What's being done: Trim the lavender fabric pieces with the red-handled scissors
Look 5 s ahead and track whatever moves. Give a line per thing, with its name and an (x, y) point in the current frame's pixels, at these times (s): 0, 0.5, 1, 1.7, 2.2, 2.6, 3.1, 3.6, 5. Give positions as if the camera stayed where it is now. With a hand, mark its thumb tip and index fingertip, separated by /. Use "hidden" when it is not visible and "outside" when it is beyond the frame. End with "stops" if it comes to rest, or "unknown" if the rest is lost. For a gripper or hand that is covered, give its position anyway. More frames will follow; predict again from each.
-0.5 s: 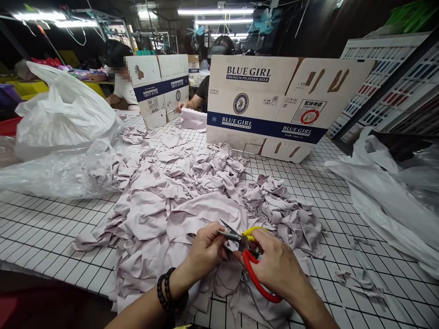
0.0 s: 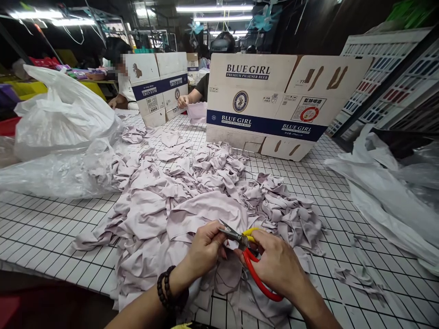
red and yellow handled scissors: (248, 249) (246, 248) (256, 242) (261, 213) (256, 213) (253, 212) (249, 212) (245, 194) (201, 205)
lavender fabric piece: (209, 218) (209, 217) (210, 218) (163, 239) (134, 113) hidden hidden hidden hidden
lavender fabric piece: hidden hidden hidden hidden hidden (182, 228) (210, 224) (207, 214) (145, 222)
left hand: (228, 231)/(226, 243) (231, 230)/(228, 242) (229, 228)/(228, 241) (166, 199)/(168, 201) (166, 131)/(165, 132) (193, 179)/(194, 184) (209, 249)/(206, 246) (206, 246)/(204, 238) unknown
right hand: (240, 249)/(252, 252) (239, 248)/(252, 255) (242, 246)/(255, 249) (242, 217)/(245, 226) unknown

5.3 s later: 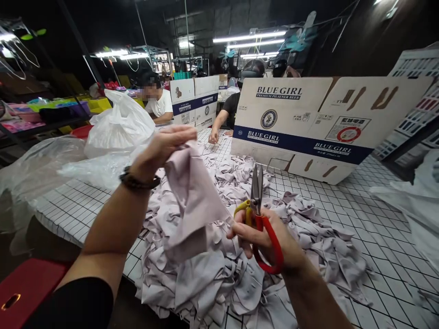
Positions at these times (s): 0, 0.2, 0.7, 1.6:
red and yellow handled scissors: (257, 216) (248, 222) (235, 243) (220, 230)
lavender fabric piece: (192, 201) (198, 217) (190, 218) (184, 219)
right hand: (232, 224)/(235, 228) (229, 221)/(229, 225) (214, 243)/(221, 242) (212, 234)/(209, 228)

